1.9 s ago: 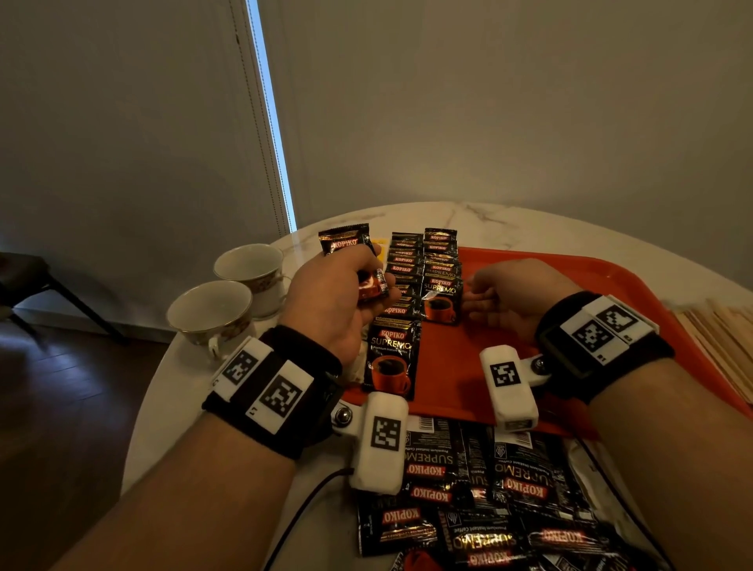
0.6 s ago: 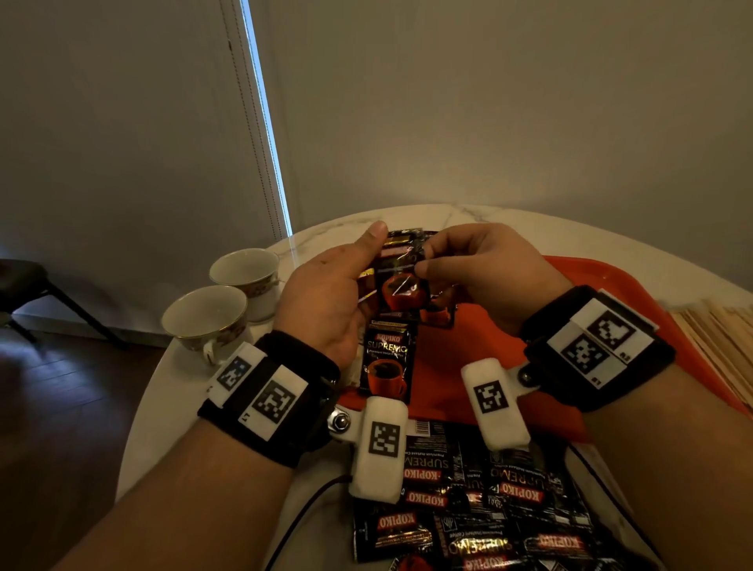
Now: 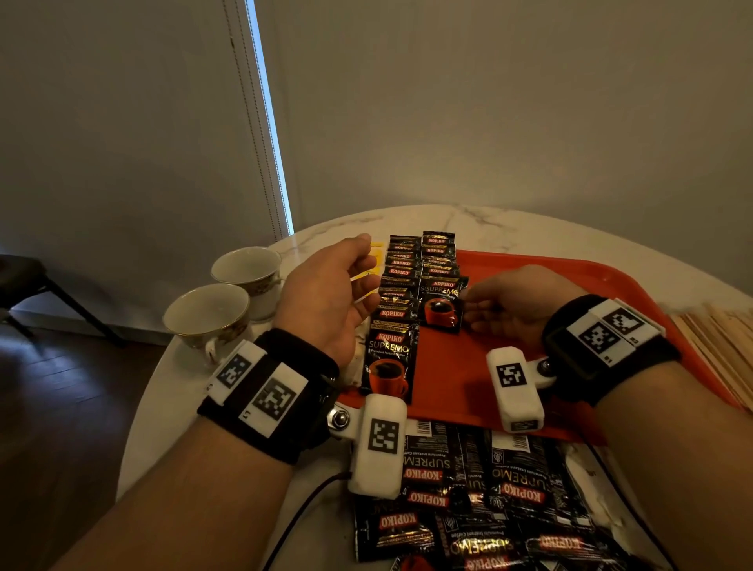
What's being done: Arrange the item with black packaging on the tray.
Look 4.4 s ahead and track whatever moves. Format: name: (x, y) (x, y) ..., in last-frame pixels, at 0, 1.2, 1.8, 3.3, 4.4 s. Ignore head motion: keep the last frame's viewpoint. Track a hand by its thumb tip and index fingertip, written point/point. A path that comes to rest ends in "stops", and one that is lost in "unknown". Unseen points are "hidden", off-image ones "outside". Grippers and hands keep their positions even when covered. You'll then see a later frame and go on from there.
bunch of black coffee sachets: (469, 512) (469, 512) (469, 512) (429, 503) (351, 426)
left hand: (367, 240)/(370, 247) (367, 245)/(370, 249) (366, 248)/(368, 251) outside/(460, 502) (376, 510)/(334, 449)
right hand: (461, 300)/(463, 302) (464, 279)/(464, 278) (470, 257)/(458, 266) outside/(420, 479) (363, 535)/(347, 449)

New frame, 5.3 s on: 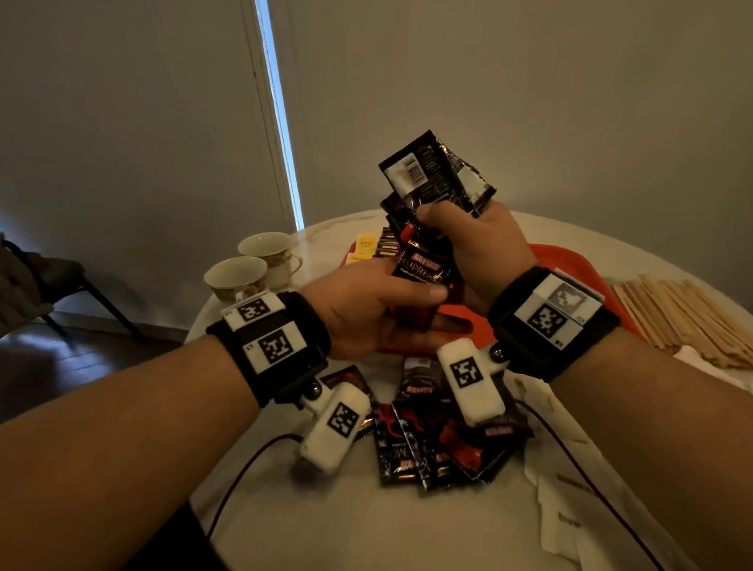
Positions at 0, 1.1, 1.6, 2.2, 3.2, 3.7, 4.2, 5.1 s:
bunch of black coffee sachets: (429, 218) (400, 267) (400, 262) (373, 252) (376, 257) (340, 238) stops
black Kopiko coffee sachet: hidden hidden (412, 228) (418, 236) (417, 249) (431, 280) (415, 284) (411, 292)
left hand: (443, 288)/(458, 279) (402, 246)/(411, 248) (409, 256)/(422, 250) (382, 245)/(394, 243) (405, 262)/(402, 257) (371, 236)/(367, 238) (368, 232)/(357, 232) (367, 234)/(357, 232)
right hand: (421, 211)/(417, 193) (407, 255)/(416, 247) (422, 258)/(411, 251) (444, 240)/(440, 229) (428, 246)/(421, 244) (446, 287)/(450, 279) (435, 287)/(436, 278) (433, 326)/(432, 312)

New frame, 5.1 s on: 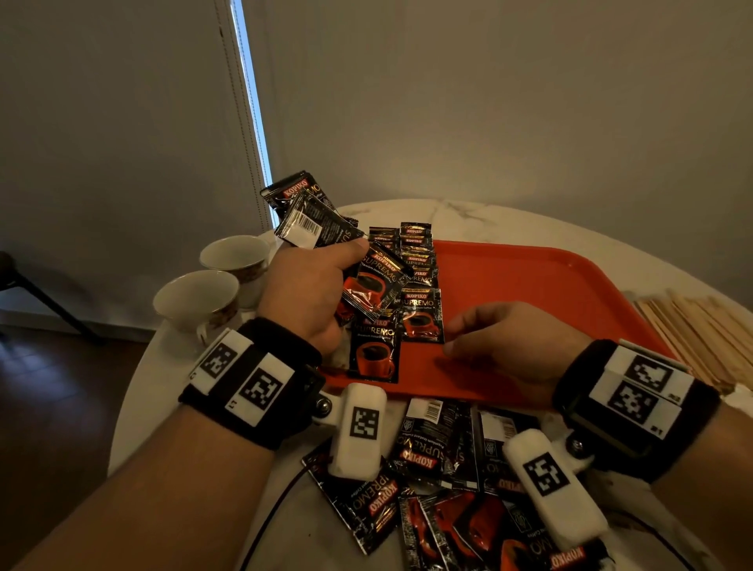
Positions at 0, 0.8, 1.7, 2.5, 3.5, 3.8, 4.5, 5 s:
bunch of black coffee sachets: (333, 243) (331, 243) (334, 233) (376, 263) (337, 238) (354, 245) (359, 243) (339, 242)
black Kopiko coffee sachet: (420, 314) (424, 300) hidden hidden (417, 284) stops
black Kopiko coffee sachet: hidden hidden (393, 274) (414, 260) (422, 330) (422, 333) (422, 333) hidden
black Kopiko coffee sachet: hidden hidden hidden hidden hidden hidden (411, 261) (426, 343)
left hand: (370, 245)/(355, 240) (368, 245)/(355, 240) (377, 245)/(377, 236) (408, 274)/(410, 261) (367, 245)/(370, 254) (375, 258)/(382, 259) (397, 248)/(396, 257) (361, 238)/(364, 245)
right hand: (449, 358)/(446, 339) (445, 302)/(448, 306) (401, 284)/(393, 268) (418, 270)/(412, 239) (439, 304)/(442, 307) (436, 279)/(440, 285) (437, 255)/(434, 248) (446, 321)/(444, 317)

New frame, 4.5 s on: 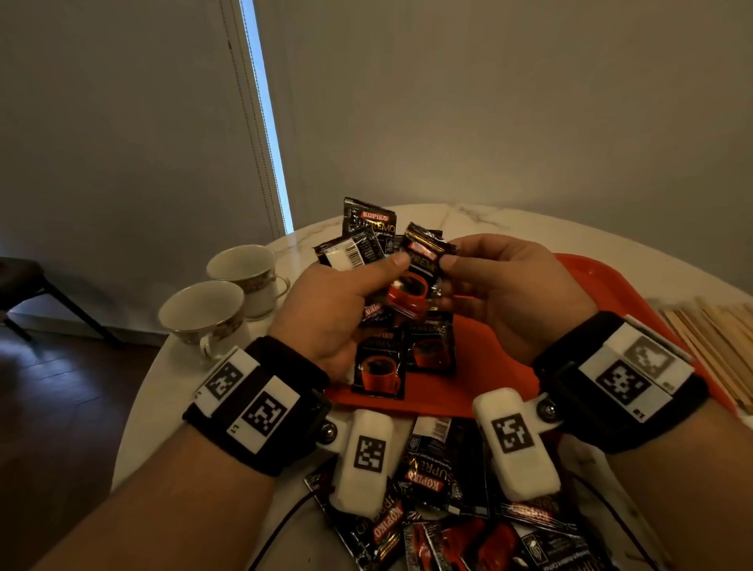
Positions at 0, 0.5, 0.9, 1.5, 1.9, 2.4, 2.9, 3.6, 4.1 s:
bunch of black coffee sachets: (362, 253) (343, 252) (357, 261) (402, 298) (359, 248) (364, 253) (369, 260) (346, 255) (345, 253)
black Kopiko coffee sachet: (416, 271) (435, 355) (431, 355) (435, 355) (435, 355) (435, 355) (435, 355) hidden hidden
black Kopiko coffee sachet: hidden hidden hidden (433, 242) (436, 249) (398, 236) (425, 270) (431, 364) (431, 364)
left hand: (402, 258)/(401, 266) (366, 248)/(369, 254) (376, 261)/(382, 260) (429, 305)/(432, 285) (409, 245)/(399, 245) (419, 281)/(418, 244) (417, 271)/(419, 247) (380, 251)/(378, 251) (376, 249)/(376, 256)
right hand: (444, 264)/(441, 256) (455, 332)/(453, 328) (449, 327)/(451, 325) (449, 251)/(447, 244) (451, 238)/(468, 235) (435, 229)/(412, 238) (439, 250)/(448, 252) (447, 343)/(463, 346) (453, 330)/(460, 350)

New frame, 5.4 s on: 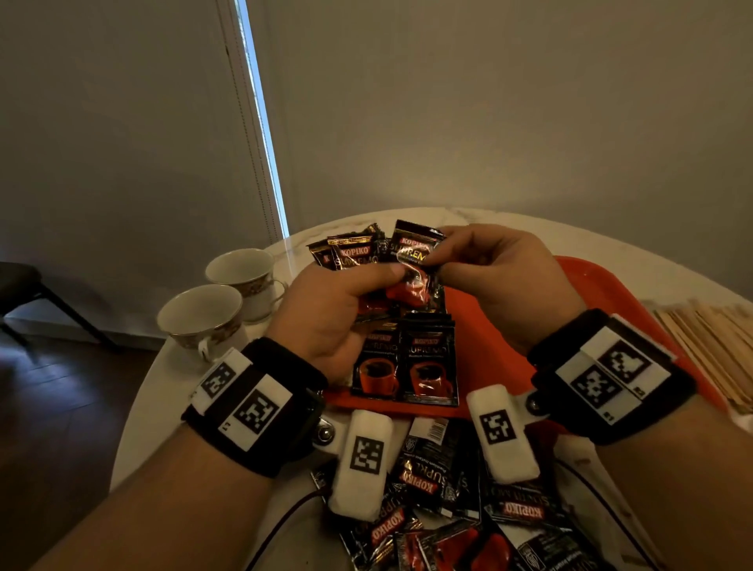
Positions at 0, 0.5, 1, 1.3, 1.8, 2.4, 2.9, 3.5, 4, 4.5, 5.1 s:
bunch of black coffee sachets: (353, 261) (348, 259) (335, 251) (334, 251) (345, 259) (343, 261) (368, 258) (344, 248) (348, 249) (359, 257) (346, 254)
black Kopiko coffee sachet: (413, 264) (408, 259) (466, 248) (455, 254) (453, 255) hidden hidden (452, 256) hidden hidden hidden
black Kopiko coffee sachet: hidden hidden hidden hidden hidden (398, 256) (428, 250) (475, 238) (456, 264) stops
left hand: (398, 267)/(399, 263) (395, 272)/(389, 261) (357, 262)/(356, 249) (356, 264)/(352, 250) (364, 269)/(363, 260) (361, 256)/(357, 257) (396, 265)/(394, 257) (363, 246)/(368, 251) (366, 251)/(371, 249) (385, 262)/(382, 260) (391, 251)/(390, 250)
right hand: (440, 274)/(431, 263) (427, 286)/(420, 262) (478, 254)/(486, 248) (465, 262)/(473, 264) (463, 254)/(467, 263) (419, 245)/(423, 246) (436, 217)/(425, 224) (486, 247)/(478, 243) (469, 267)/(477, 273) (446, 217)/(450, 233) (432, 227)/(427, 237)

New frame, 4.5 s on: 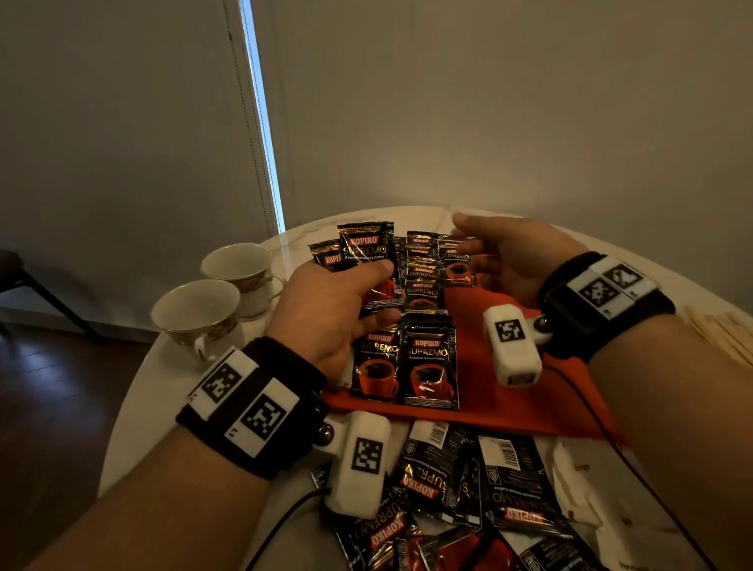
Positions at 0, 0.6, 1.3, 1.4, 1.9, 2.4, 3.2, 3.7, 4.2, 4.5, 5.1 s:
black Kopiko coffee sachet: hidden (414, 251) (481, 222) (478, 250) (459, 274) (459, 274) hidden hidden hidden hidden hidden
black Kopiko coffee sachet: hidden hidden (338, 264) (339, 262) (342, 267) (375, 260) (420, 249) (465, 284) stops
left hand: (390, 263)/(386, 261) (397, 252)/(396, 251) (350, 263)/(365, 252) (343, 259)/(367, 250) (347, 260)/(362, 252) (381, 258)/(379, 251) (394, 269)/(373, 212) (381, 260)/(370, 230) (378, 262)/(369, 235) (372, 255)/(368, 234) (370, 252)/(366, 237)
right hand: (451, 219)/(454, 235) (438, 228)/(433, 239) (497, 235)/(495, 232) (495, 257)/(498, 256) (473, 275)/(484, 284) (462, 235)/(465, 244) (444, 251)/(442, 245) (484, 287)/(484, 289) (479, 277)/(483, 289) (454, 256)/(452, 280) (449, 259)/(434, 277)

